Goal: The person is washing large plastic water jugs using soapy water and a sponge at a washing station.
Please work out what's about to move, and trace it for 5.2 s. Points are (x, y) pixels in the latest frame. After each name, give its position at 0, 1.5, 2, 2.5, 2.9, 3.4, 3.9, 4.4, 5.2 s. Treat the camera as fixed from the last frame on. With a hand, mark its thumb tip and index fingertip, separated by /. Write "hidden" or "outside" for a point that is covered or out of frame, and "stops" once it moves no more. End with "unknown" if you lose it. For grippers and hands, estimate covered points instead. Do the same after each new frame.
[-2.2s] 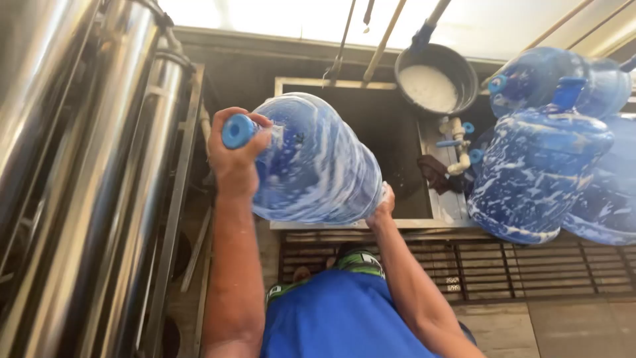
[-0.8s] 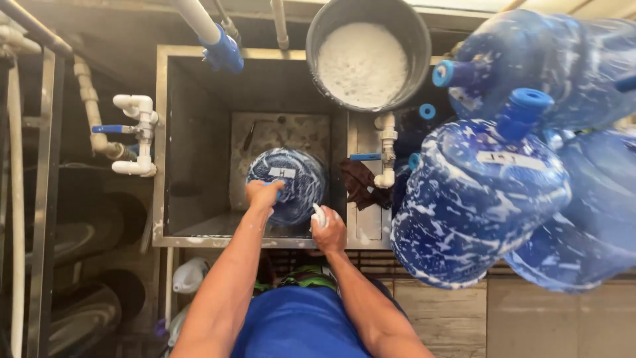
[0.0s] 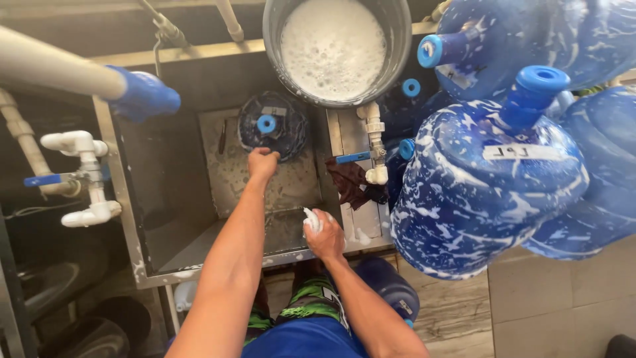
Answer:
soapy white sponge: (312, 221) (283, 326) outside outside outside outside outside outside outside
left hand: (276, 155)/(267, 152) (246, 296)/(255, 281) (279, 319)/(282, 298) outside outside outside outside outside outside
right hand: (308, 223)/(315, 208) (286, 326)/(292, 318) outside outside outside outside outside outside outside

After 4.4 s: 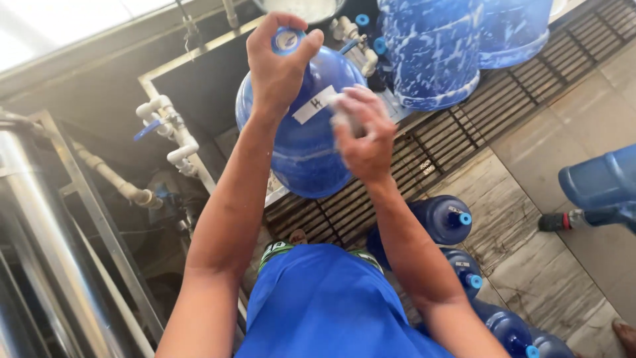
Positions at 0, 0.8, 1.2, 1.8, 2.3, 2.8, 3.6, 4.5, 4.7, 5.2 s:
blue plastic water jug with white cap sticker: (303, 121) (278, 106) (277, 105) (276, 110) (274, 105) (300, 99) (301, 98) (309, 97) (305, 102) (320, 106)
soapy white sponge: (343, 111) (315, 60) (319, 58) (307, 56) (286, 99) (339, 57) (327, 74) (317, 21) (313, 46) (313, 32)
left hand: (318, 39)/(305, 34) (299, 21)/(287, 10) (302, 29)/(289, 15) (291, 31)/(280, 16) (265, 9)/outside outside (280, 0)/outside (296, 9)/(281, 3) (290, 10)/(274, 5) (309, 21)/(295, 10)
right hand: (340, 117)/(338, 99) (309, 58)/(306, 50) (311, 58)/(307, 50) (301, 54)/(302, 44) (285, 100)/(283, 88) (336, 52)/(334, 45) (326, 74)/(322, 71) (311, 16)/(309, 16) (314, 39)/(307, 35) (312, 35)/(303, 28)

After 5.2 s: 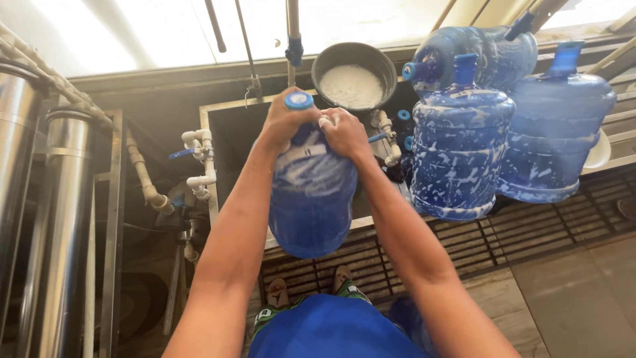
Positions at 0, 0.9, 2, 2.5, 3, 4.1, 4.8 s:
soapy white sponge: (326, 122) (312, 152) (345, 132) (342, 121) (333, 137) (353, 130) (343, 144)
left hand: (318, 115)/(311, 103) (321, 104)/(307, 95) (331, 105)/(315, 95) (330, 116)/(318, 103) (328, 106)/(317, 97) (328, 118)/(315, 107) (306, 119)/(302, 106)
right hand: (322, 125)/(320, 116) (309, 155)/(307, 142) (346, 128)/(348, 116) (340, 118)/(332, 114) (332, 133)/(332, 123) (355, 128)/(350, 130) (342, 141)/(344, 132)

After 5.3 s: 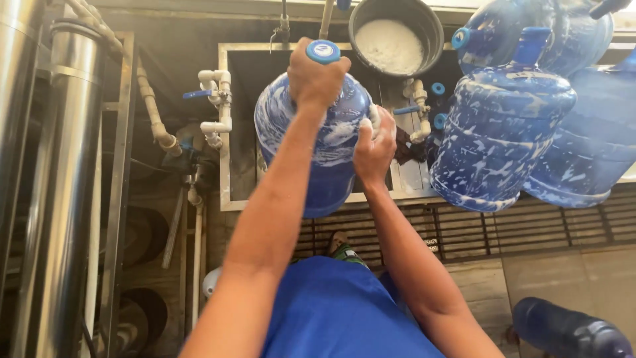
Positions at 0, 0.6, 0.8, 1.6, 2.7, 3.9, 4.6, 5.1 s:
soapy white sponge: (373, 119) (372, 122) (358, 134) (349, 86) (345, 84) (363, 136) (350, 146) (349, 144)
right hand: (369, 118)/(376, 103) (368, 121)/(379, 103) (366, 116)/(373, 98) (346, 77)/(360, 64) (351, 78)/(352, 72) (356, 122)/(367, 108) (348, 130)/(359, 131) (353, 133)/(356, 134)

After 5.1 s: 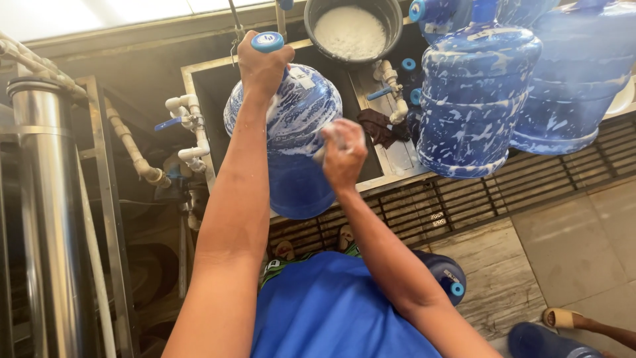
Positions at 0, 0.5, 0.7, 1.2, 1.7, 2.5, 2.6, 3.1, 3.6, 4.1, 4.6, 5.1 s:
soapy white sponge: (328, 139) (319, 144) (341, 120) (335, 127) (333, 130) (343, 135) (346, 140) (321, 152) (314, 160) (315, 147) (336, 135) (325, 146)
right hand: (328, 127)/(333, 127) (311, 137)/(316, 135) (334, 113)/(335, 115) (331, 115)/(335, 115) (323, 119)/(328, 117) (339, 116)/(335, 117) (337, 121)/(334, 124) (316, 139)/(321, 135) (309, 155)/(310, 152) (313, 144)/(314, 143) (326, 130)/(329, 138) (316, 135)/(319, 134)

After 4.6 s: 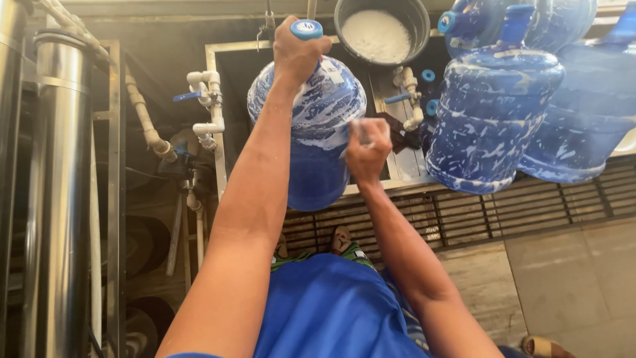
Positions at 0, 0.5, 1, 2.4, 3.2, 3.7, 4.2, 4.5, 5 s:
blue plastic water jug with white cap sticker: (309, 129) (306, 128) (306, 129) (307, 131) (308, 130) (312, 136) (323, 132) (328, 126) (332, 128)
soapy white sponge: (357, 130) (344, 139) (347, 137) (321, 155) (367, 122) (371, 114) (378, 113) (390, 108) (389, 104)
left hand: (323, 38)/(311, 34) (325, 38)/(311, 33) (322, 39)/(310, 33) (325, 41)/(313, 37) (326, 42)/(313, 35) (329, 49)/(318, 41) (341, 43)/(322, 36) (351, 41)/(332, 32) (351, 42)/(337, 37)
right hand: (347, 124)/(349, 133) (338, 126)/(341, 127) (343, 127)/(345, 127) (312, 146)/(316, 145) (369, 107)/(370, 109) (374, 99)/(374, 99) (377, 103)/(376, 105) (390, 99)/(388, 100) (384, 98)/(385, 103)

